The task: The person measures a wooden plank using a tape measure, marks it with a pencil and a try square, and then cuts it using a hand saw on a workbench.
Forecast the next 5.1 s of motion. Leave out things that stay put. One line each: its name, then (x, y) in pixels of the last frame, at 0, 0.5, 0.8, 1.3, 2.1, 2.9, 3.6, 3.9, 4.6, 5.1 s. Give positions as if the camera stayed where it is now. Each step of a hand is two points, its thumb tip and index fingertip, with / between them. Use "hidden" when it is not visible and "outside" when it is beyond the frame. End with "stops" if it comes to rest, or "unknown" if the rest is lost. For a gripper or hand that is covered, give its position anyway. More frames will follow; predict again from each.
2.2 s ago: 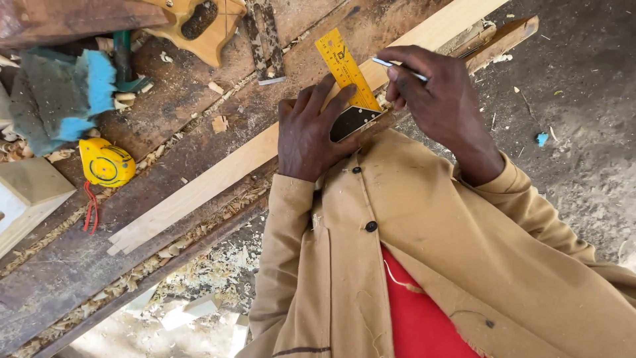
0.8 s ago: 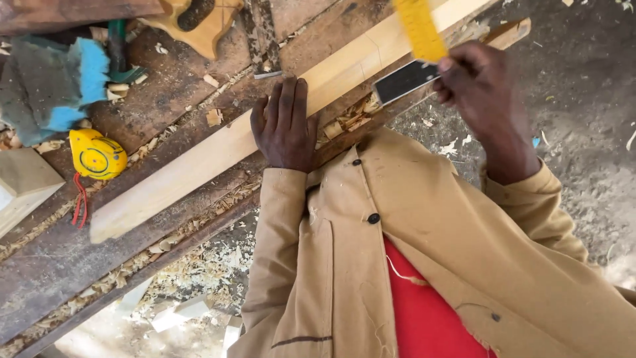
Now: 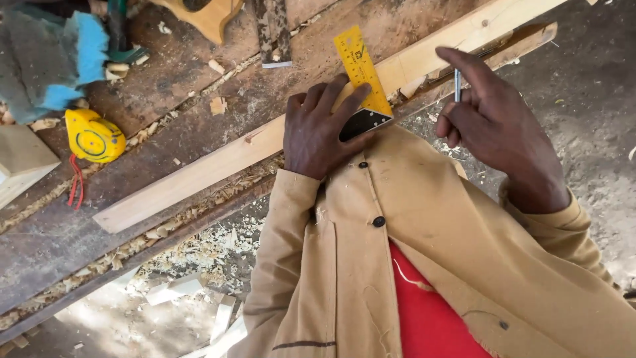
long pale wooden plank: (358, 92) (386, 60) (391, 50) (373, 55) (311, 92) outside outside outside outside outside
yellow try square with black handle: (366, 85) (366, 82) (372, 84) (364, 83) (148, 92) stops
thin silver pencil: (457, 85) (423, 81) (428, 86) (413, 110) outside stops
hand saw with wooden handle: (199, 12) (199, 12) (199, 12) (199, 12) (199, 12) (329, 30) outside outside outside outside
left hand: (381, 128)/(364, 86) (379, 112)/(367, 73) (377, 108)/(371, 65) (372, 108)/(361, 71) (264, 131)/(241, 110) (320, 41)/(315, 13) outside outside outside outside
right hand: (449, 100)/(436, 51) (434, 72)/(419, 47) (429, 63)/(411, 47) (424, 97)/(408, 103) outside (445, 100)/(413, 72) outside unknown

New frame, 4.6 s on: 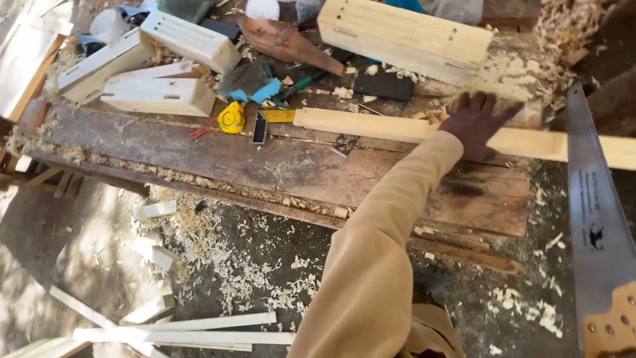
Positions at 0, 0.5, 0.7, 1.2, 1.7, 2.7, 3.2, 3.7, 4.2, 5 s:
long pale wooden plank: (502, 140) (526, 144) (530, 143) (524, 141) (526, 143) (524, 141) (509, 148) (519, 144) (509, 140) (516, 133)
hand saw with wooden handle: (601, 239) (584, 272) (590, 275) (590, 274) (581, 282) (587, 184) (589, 179) (608, 143) (605, 249) (596, 122)
left hand: (502, 155)/(522, 103) (505, 159)/(550, 128) (503, 156)/(551, 129) (515, 159)/(560, 130) (519, 160)/(561, 129) (518, 162)/(565, 131) (509, 165)/(559, 111) (495, 161)/(507, 100) (501, 161)/(505, 101) (501, 162)/(509, 102)
right hand: outside/(517, 284) outside outside outside/(624, 350) outside/(617, 355) (627, 268)/(632, 244) (621, 240)/(619, 219) outside outside (632, 188)/(635, 165)

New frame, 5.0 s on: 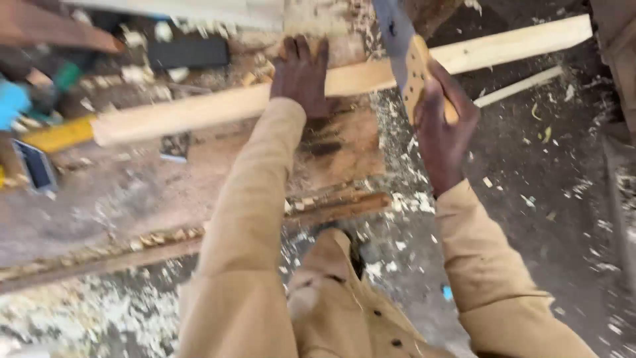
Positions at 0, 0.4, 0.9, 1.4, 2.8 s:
long pale wooden plank: (346, 80) (345, 88) (352, 92) (347, 90) (207, 120)
hand saw with wooden handle: (403, 50) (429, 183) (435, 192) (425, 166) (237, 118)
left hand: (345, 112)/(328, 48) (339, 116)/(324, 52) (343, 114)/(324, 52) (346, 111)/(325, 52) (122, 112)/(125, 95)
right hand: (443, 111)/(439, 88) (469, 257)/(466, 232) (468, 274)/(468, 251) (462, 253)/(463, 233) (211, 248)/(242, 179)

